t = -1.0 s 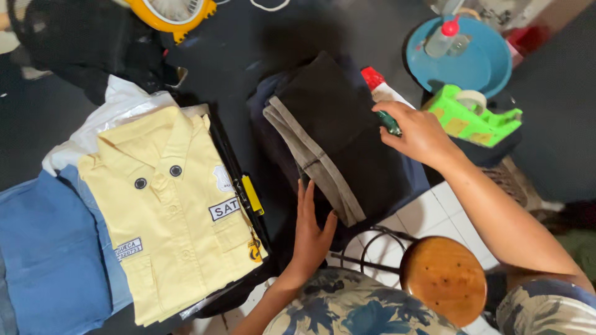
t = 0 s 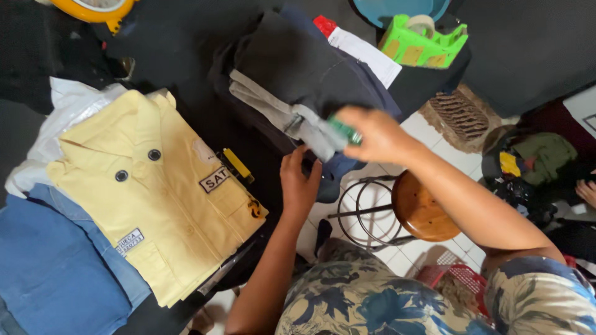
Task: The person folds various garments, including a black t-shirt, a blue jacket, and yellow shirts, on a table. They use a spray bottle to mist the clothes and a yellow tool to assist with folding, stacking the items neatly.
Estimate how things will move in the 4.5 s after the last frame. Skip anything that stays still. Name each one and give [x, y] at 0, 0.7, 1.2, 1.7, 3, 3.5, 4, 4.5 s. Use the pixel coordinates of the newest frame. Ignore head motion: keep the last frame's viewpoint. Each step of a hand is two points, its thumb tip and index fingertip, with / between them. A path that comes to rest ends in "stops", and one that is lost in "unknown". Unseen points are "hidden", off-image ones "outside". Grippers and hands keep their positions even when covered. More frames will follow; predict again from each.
green spray bottle: [346, 131] [287, 104] [334, 82] [417, 93] [413, 101] [421, 115] [410, 95] [408, 126]
stack of folded dark grey and navy garments: [303, 93] [278, 101] [278, 101] [278, 101] [278, 101] [278, 101] [295, 87] [345, 80]
left hand: [316, 160]/[308, 145] outside/[542, 334] [533, 200]/[549, 124] [342, 94]/[313, 80] [348, 138]/[346, 103] [371, 140]/[360, 95] [347, 128]/[338, 93] [408, 147]/[399, 131]
right hand: [348, 144]/[341, 121] [286, 113]/[288, 92] [324, 94]/[320, 71] [395, 91]/[392, 75] [400, 96]/[380, 85] [404, 106]/[397, 88] [395, 85]/[381, 69] [395, 114]/[385, 105]

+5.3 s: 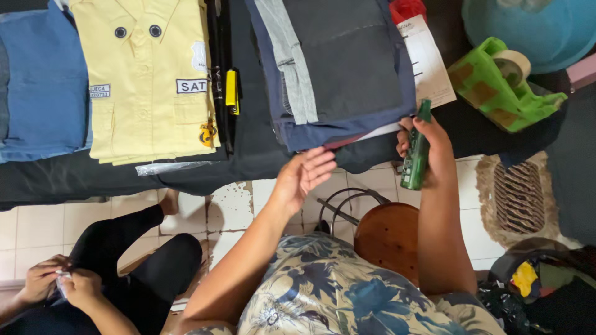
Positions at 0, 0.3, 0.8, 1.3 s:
green spray bottle: [416, 149] [413, 170] [372, 190] [381, 168]
stack of folded dark grey and navy garments: [333, 61] [336, 61] [331, 55] [322, 39]
left hand: [304, 152]/[320, 151] [292, 146]/[294, 146] [263, 90]/[283, 100] [255, 74]/[295, 89]
right hand: [419, 119]/[413, 110] [416, 142]/[414, 122] [369, 169]/[367, 139] [367, 156]/[392, 132]

